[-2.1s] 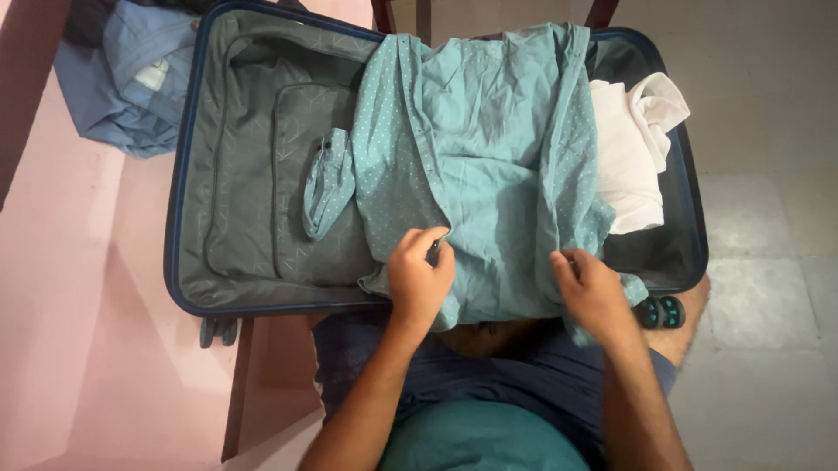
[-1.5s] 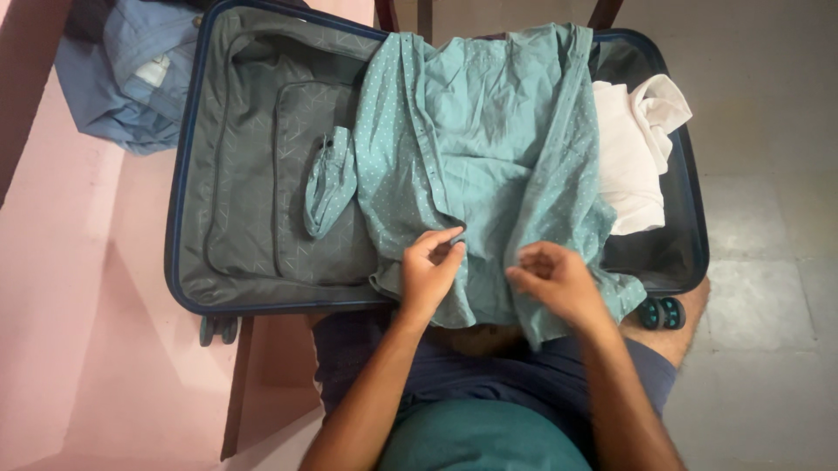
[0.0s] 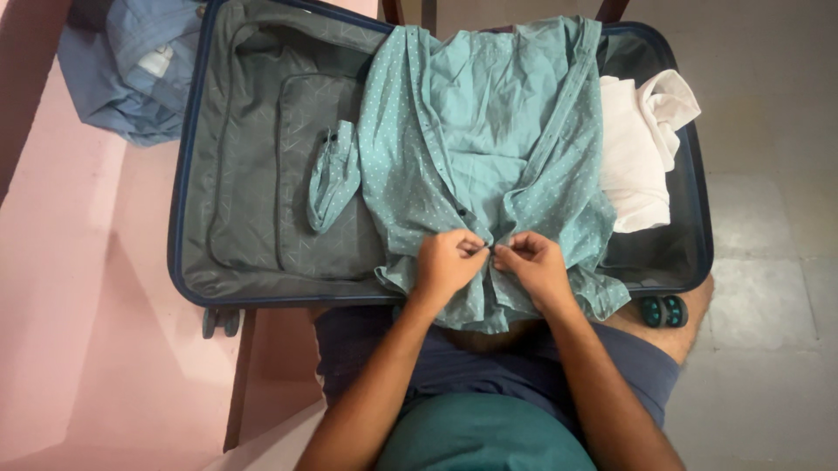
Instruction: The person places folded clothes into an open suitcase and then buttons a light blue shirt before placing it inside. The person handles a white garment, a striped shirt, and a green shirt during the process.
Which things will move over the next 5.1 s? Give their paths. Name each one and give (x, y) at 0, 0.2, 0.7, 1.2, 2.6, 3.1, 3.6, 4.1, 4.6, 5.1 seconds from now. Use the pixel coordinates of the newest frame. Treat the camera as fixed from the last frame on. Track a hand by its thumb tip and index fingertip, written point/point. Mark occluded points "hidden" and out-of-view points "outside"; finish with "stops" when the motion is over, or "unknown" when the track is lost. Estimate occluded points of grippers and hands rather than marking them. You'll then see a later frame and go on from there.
left hand: (487, 248)/(480, 240) (487, 247)/(480, 240) (485, 252)/(478, 244) (483, 248)/(477, 241) (476, 249)/(472, 241) (473, 250)/(473, 248) (473, 252)/(475, 248) (485, 247)/(478, 241) (473, 263)/(503, 243) (482, 254)/(488, 241)
right hand: (501, 248)/(505, 247) (496, 254)/(497, 250) (495, 246)/(492, 242) (493, 251)/(492, 247) (490, 254)/(490, 249) (488, 257)/(489, 253) (487, 259)/(489, 257) (486, 262)/(491, 256) (484, 262)/(489, 256) (494, 255)/(499, 251)

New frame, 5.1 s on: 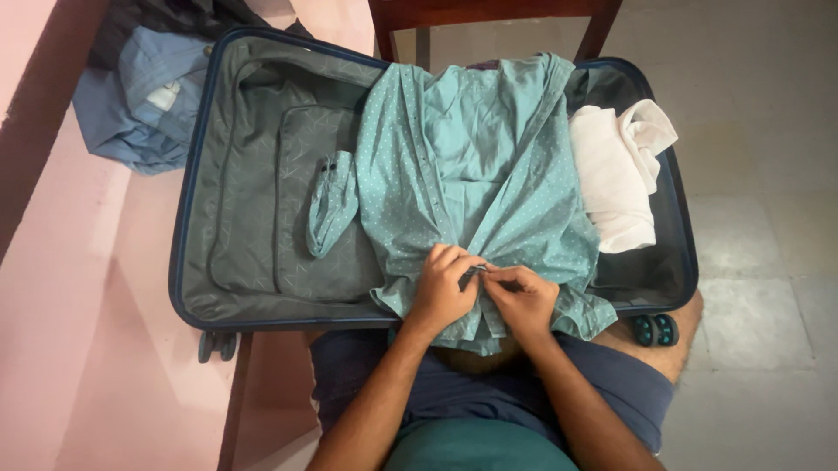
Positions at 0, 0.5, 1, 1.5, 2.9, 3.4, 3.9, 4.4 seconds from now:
left hand: (476, 275)/(482, 263) (477, 279)/(477, 270) (479, 284)/(489, 273) (472, 274)/(477, 263) (463, 261)/(437, 229) (470, 263)/(466, 238) (457, 256)/(456, 226) (464, 255)/(447, 238)
right hand: (489, 276)/(493, 272) (487, 276)/(497, 280) (488, 277)/(500, 286) (492, 267)/(497, 262) (476, 239)/(488, 252) (477, 236)/(475, 256) (469, 264)/(466, 257) (467, 262)/(469, 260)

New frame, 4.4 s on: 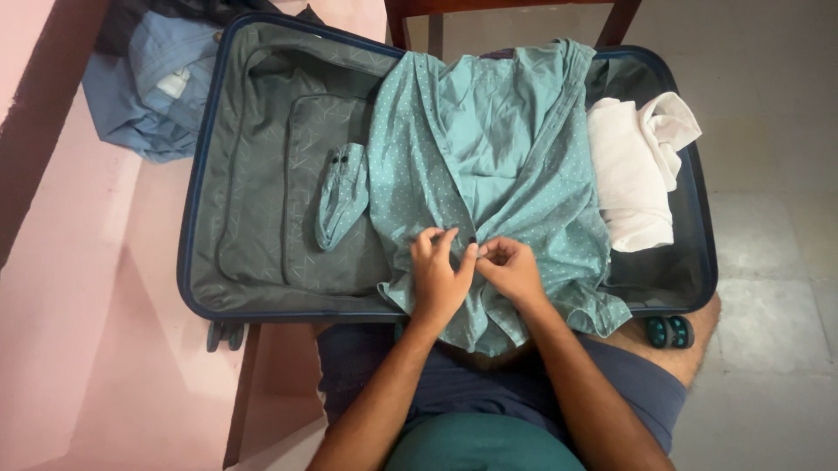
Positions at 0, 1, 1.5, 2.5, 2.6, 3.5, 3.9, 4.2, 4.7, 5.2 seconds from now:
left hand: (474, 250)/(457, 232) (477, 241)/(477, 236) (479, 237)/(470, 231) (483, 243)/(474, 247) (483, 244)/(472, 251) (480, 241)/(467, 238) (477, 239)/(466, 232) (475, 239)/(468, 233) (473, 246)/(475, 230) (484, 250)/(489, 239)
right hand: (476, 256)/(479, 255) (499, 237)/(501, 242) (497, 239)/(496, 237) (495, 243)/(494, 244) (494, 242)/(492, 243) (492, 245)/(490, 238) (477, 251)/(487, 237) (483, 244)/(491, 236) (484, 245)/(496, 238) (491, 250)/(497, 245)

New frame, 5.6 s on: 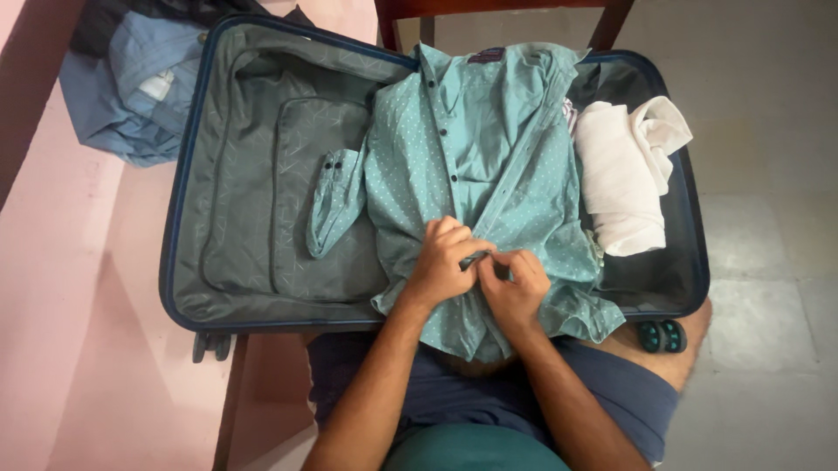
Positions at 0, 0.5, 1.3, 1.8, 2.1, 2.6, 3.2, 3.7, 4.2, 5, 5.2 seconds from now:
left hand: (481, 261)/(492, 249) (456, 226)/(452, 221) (475, 212)/(471, 212) (496, 230)/(479, 229) (517, 206)/(498, 198) (485, 207)/(466, 214) (472, 220)/(470, 209) (470, 217)/(466, 213) (472, 220)/(468, 217) (470, 224)/(471, 217) (472, 229)/(473, 218)
right hand: (487, 254)/(496, 258) (481, 242)/(485, 251) (498, 218)/(510, 204) (491, 227)/(492, 218) (490, 225)/(488, 219) (497, 219)/(498, 217) (491, 222)/(498, 219) (484, 226)/(486, 224) (488, 225)/(488, 223) (482, 228)/(490, 221) (480, 227)/(491, 221)

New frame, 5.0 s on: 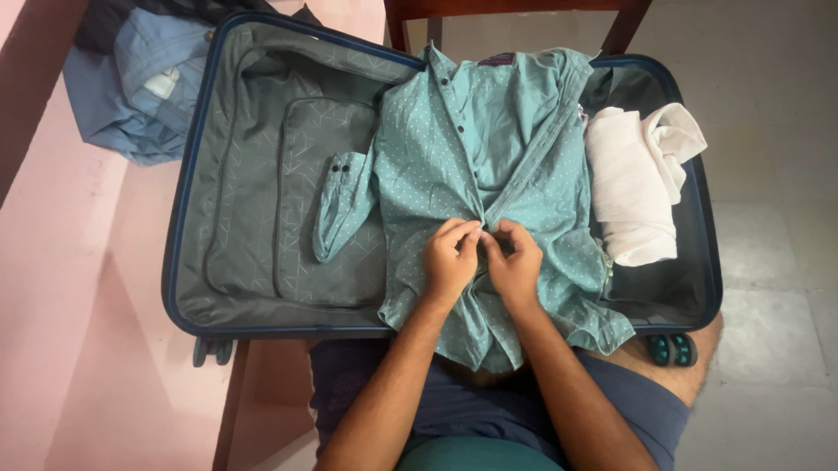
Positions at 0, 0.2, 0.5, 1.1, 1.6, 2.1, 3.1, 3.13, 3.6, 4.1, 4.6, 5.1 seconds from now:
left hand: (476, 229)/(477, 222) (478, 234)/(479, 223) (479, 247)/(478, 217) (488, 244)/(507, 230) (483, 242)/(497, 228) (481, 240)/(494, 229) (475, 227)/(462, 208) (476, 228)/(463, 209) (484, 245)/(484, 229) (498, 220)/(475, 216) (483, 214)/(462, 200) (477, 214)/(467, 214)
right hand: (487, 233)/(496, 226) (486, 233)/(497, 226) (483, 237)/(494, 228) (480, 247)/(487, 241) (489, 241)/(492, 235) (487, 242)/(493, 242) (490, 232)/(490, 230) (491, 232)/(490, 230) (505, 227)/(510, 223) (508, 234)/(511, 219) (512, 236)/(509, 222) (507, 236)/(508, 230)

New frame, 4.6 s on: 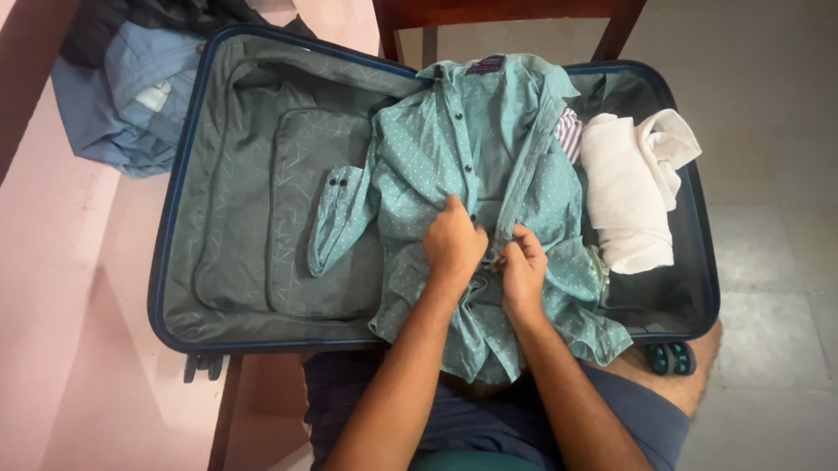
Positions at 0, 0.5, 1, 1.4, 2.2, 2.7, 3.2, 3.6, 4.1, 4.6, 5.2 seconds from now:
left hand: (478, 222)/(456, 208) (471, 222)/(461, 222) (475, 233)/(471, 227) (477, 234)/(472, 231) (477, 236)/(474, 234) (476, 239)/(473, 237) (477, 251)/(475, 236) (474, 250)/(476, 234) (474, 258)/(476, 238) (470, 253)/(477, 237) (474, 247)/(488, 216)
right hand: (508, 243)/(504, 229) (502, 243)/(504, 237) (504, 232)/(505, 229) (493, 238)/(493, 234) (491, 241)/(491, 235) (492, 240)/(493, 235) (480, 244)/(488, 236) stops

